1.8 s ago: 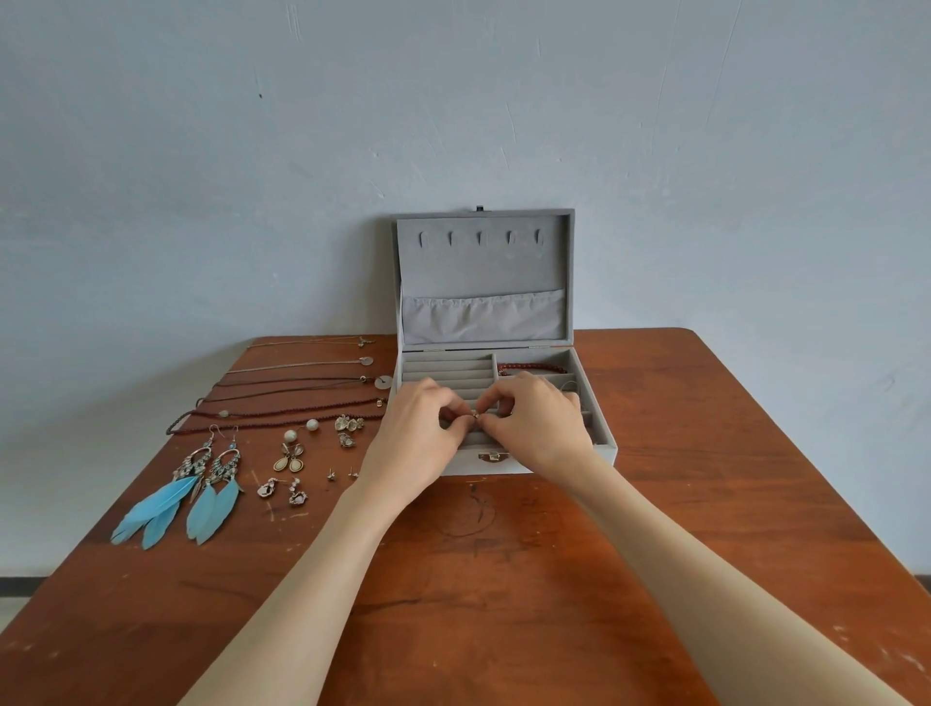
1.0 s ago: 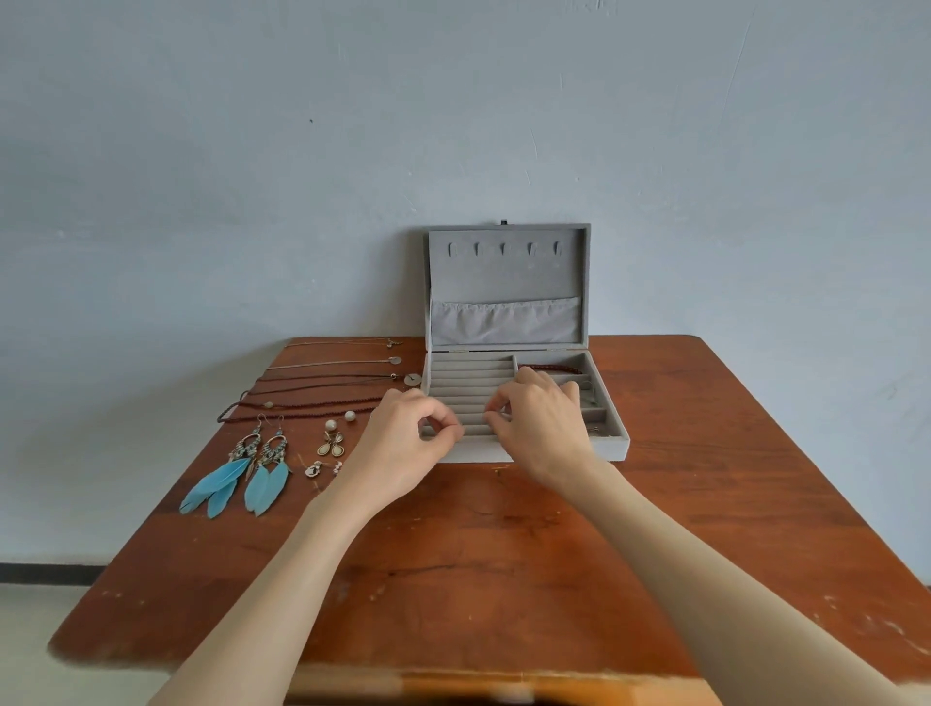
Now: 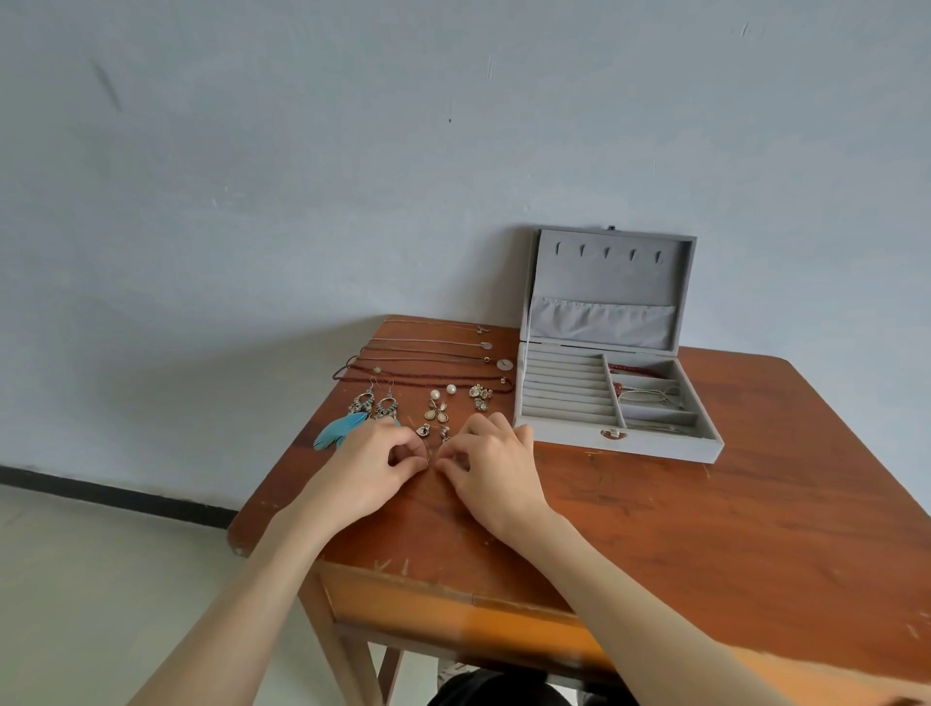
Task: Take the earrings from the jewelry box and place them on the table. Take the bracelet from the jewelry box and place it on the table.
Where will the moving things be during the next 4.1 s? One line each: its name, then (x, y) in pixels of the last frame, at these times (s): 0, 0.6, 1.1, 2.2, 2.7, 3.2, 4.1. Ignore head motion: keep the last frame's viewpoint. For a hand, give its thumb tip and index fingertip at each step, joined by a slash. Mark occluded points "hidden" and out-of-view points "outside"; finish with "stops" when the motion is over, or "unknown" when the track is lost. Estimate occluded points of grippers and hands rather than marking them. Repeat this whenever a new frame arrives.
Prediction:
small silver stud earring: (436, 464) (495, 465) stops
red bead bracelet: (637, 371) (637, 371) (637, 371) (637, 371) (642, 367) (643, 364) (598, 460)
left hand: (429, 456)/(429, 457) (442, 437)/(449, 426) (584, 382)/(589, 370) (626, 378)/(620, 374) (626, 373)/(630, 370) (635, 360)/(638, 358) (573, 438)/(587, 435)
right hand: (434, 447)/(429, 448) (463, 440)/(459, 425) (632, 378)/(625, 373) (644, 372)/(631, 369) (646, 373)/(640, 376) (643, 374)/(639, 356) (621, 457)/(625, 454)

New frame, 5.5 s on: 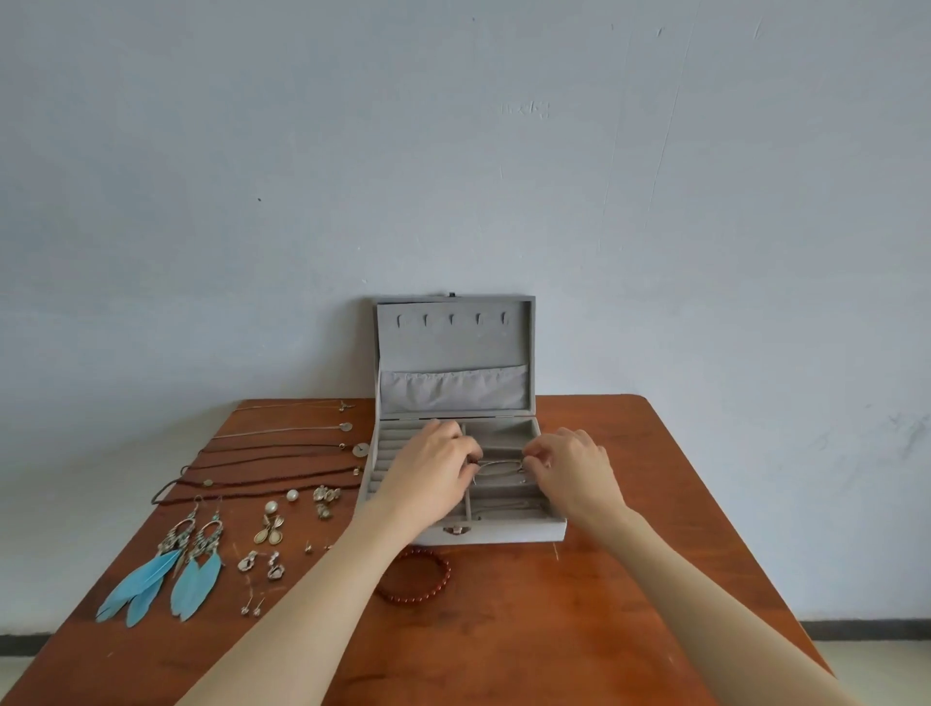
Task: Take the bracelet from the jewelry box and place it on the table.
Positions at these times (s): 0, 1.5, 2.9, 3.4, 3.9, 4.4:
silver bracelet with cross charm: (500, 461) (512, 571) (520, 583) stops
pale cord bracelet with red bead: (495, 472) (495, 472) (495, 472) (502, 465) (493, 520) (397, 661)
left hand: (482, 454)/(484, 439) (485, 559)/(487, 561) (485, 459)/(491, 441) (493, 449)/(494, 453) (483, 491)/(477, 471) (374, 627)/(389, 630)
right hand: (529, 447)/(522, 445) (545, 549)/(546, 556) (532, 451)/(524, 444) (509, 454)/(506, 453) (520, 486)/(518, 487) (419, 629)/(421, 639)

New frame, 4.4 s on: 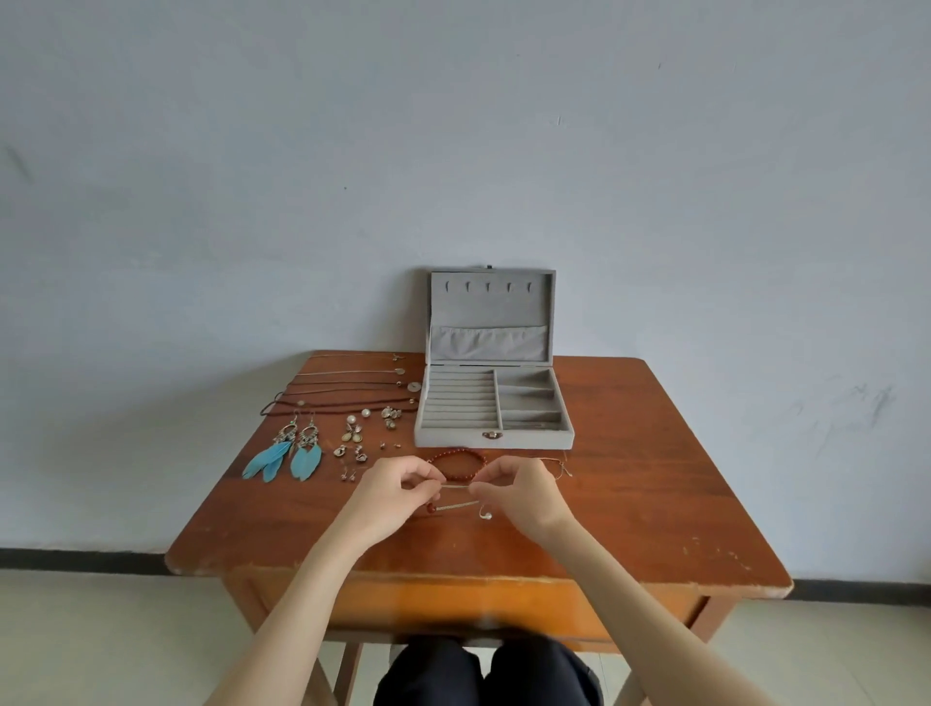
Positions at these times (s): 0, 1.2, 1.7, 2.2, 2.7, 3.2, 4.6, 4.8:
thin silver chain bracelet: (536, 422) (536, 422) (536, 422) (536, 422) (541, 415) (550, 398) (539, 449) (544, 464)
left hand: (440, 480)/(451, 482) (471, 432)/(477, 418) (526, 412)/(528, 410) (526, 413)/(527, 411) (522, 409)/(521, 411) (550, 401)/(549, 402) (509, 441)/(515, 443) (517, 465)/(514, 474)
right hand: (470, 486)/(472, 488) (541, 426)/(536, 428) (549, 409)/(547, 410) (552, 408)/(550, 412) (553, 399)/(550, 407) (547, 384)/(545, 386) (558, 445)/(560, 455) (567, 461)/(564, 478)

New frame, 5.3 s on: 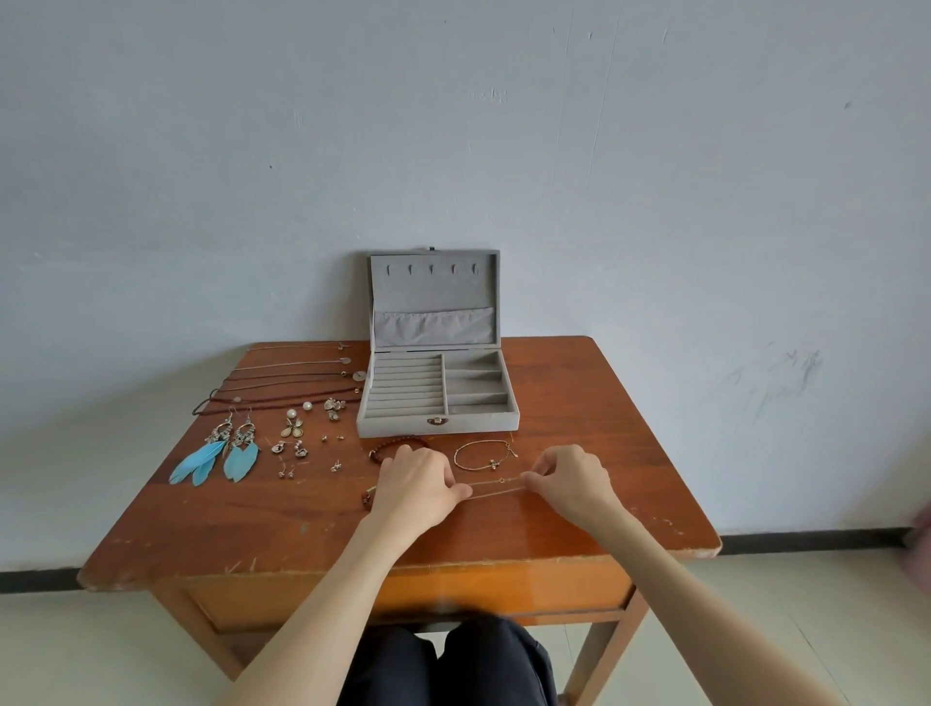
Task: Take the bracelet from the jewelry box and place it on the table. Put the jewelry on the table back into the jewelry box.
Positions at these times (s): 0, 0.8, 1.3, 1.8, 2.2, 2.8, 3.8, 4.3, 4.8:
fine necklace with small charm: (303, 345) (303, 345) (303, 345) (303, 345) (303, 345) (305, 340) (316, 275) (347, 262) (377, 276)
left hand: (472, 478)/(452, 483) (426, 433)/(420, 417) (286, 371)/(287, 360) (278, 345)/(280, 333) (280, 342)/(285, 340) (272, 349)/(284, 345) (288, 244)/(294, 256) (318, 238)/(318, 241) (331, 226)/(328, 232)
right hand: (517, 468)/(528, 476) (478, 431)/(481, 421) (351, 368)/(357, 354) (310, 345)/(319, 337) (313, 349)/(321, 344) (316, 349)/(321, 337) (325, 298)/(324, 299) (370, 292)/(363, 289) (399, 261)/(397, 264)

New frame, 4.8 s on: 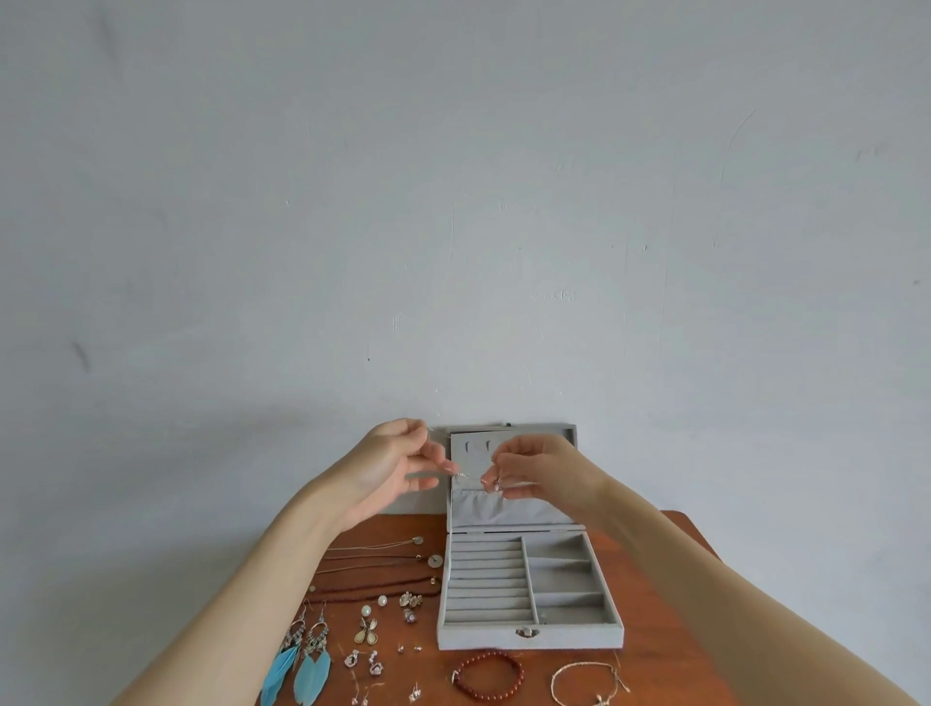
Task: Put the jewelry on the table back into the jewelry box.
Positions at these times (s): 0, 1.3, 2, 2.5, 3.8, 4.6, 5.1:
fine necklace with small charm: (471, 477) (491, 465) (485, 461) (475, 439) (474, 464) stops
left hand: (430, 430)/(429, 439) (465, 453)/(478, 473) (485, 443)/(487, 447) (464, 431)/(459, 441) (481, 470)/(478, 474) (472, 467)/(478, 469) (472, 477)/(477, 478)
right hand: (491, 459)/(490, 465) (520, 465)/(505, 465) (488, 473)/(481, 481) (486, 438)/(482, 451) (488, 476)/(487, 487) (493, 484)/(491, 498) (500, 482)/(494, 487)

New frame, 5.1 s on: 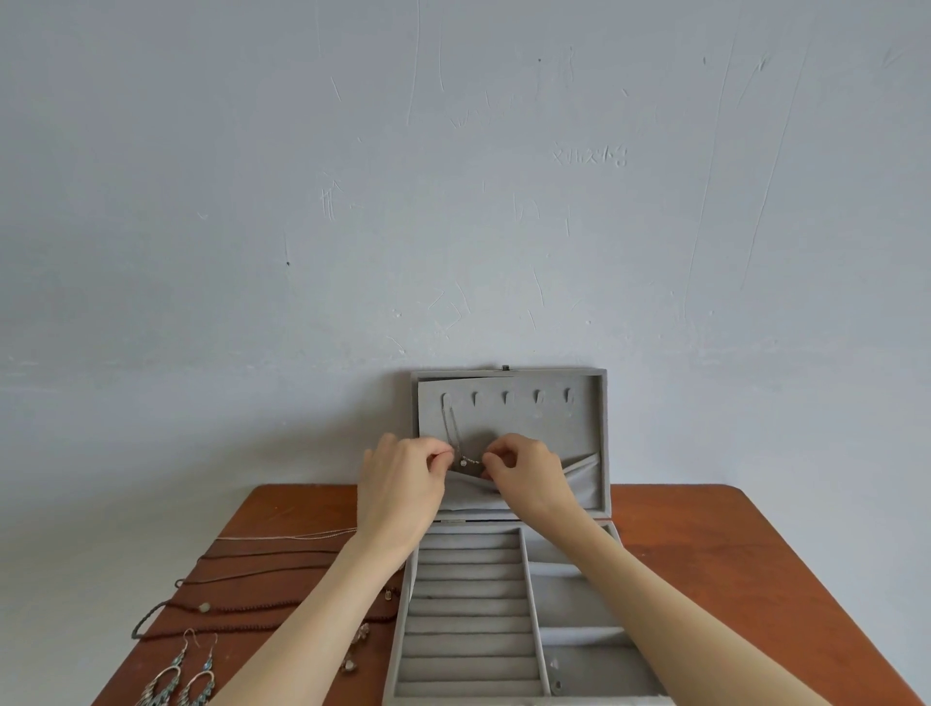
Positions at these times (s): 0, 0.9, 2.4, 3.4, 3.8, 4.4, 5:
fine necklace with small charm: (454, 434) (442, 418) stops
silver necklace with round pendant: (292, 536) (292, 536) (302, 453) (488, 395) (490, 401) (514, 452) (487, 418)
left hand: (449, 444)/(457, 445) (310, 506)/(331, 491) (272, 425)/(281, 437) (468, 387)/(456, 401) (458, 381)/(447, 407) (518, 420)/(525, 430) (495, 426)/(490, 420)
right hand: (490, 451)/(481, 455) (385, 469)/(374, 460) (376, 470)/(371, 476) (498, 399)/(500, 425) (514, 404)/(507, 416) (511, 443)/(506, 452) (516, 451)/(512, 454)

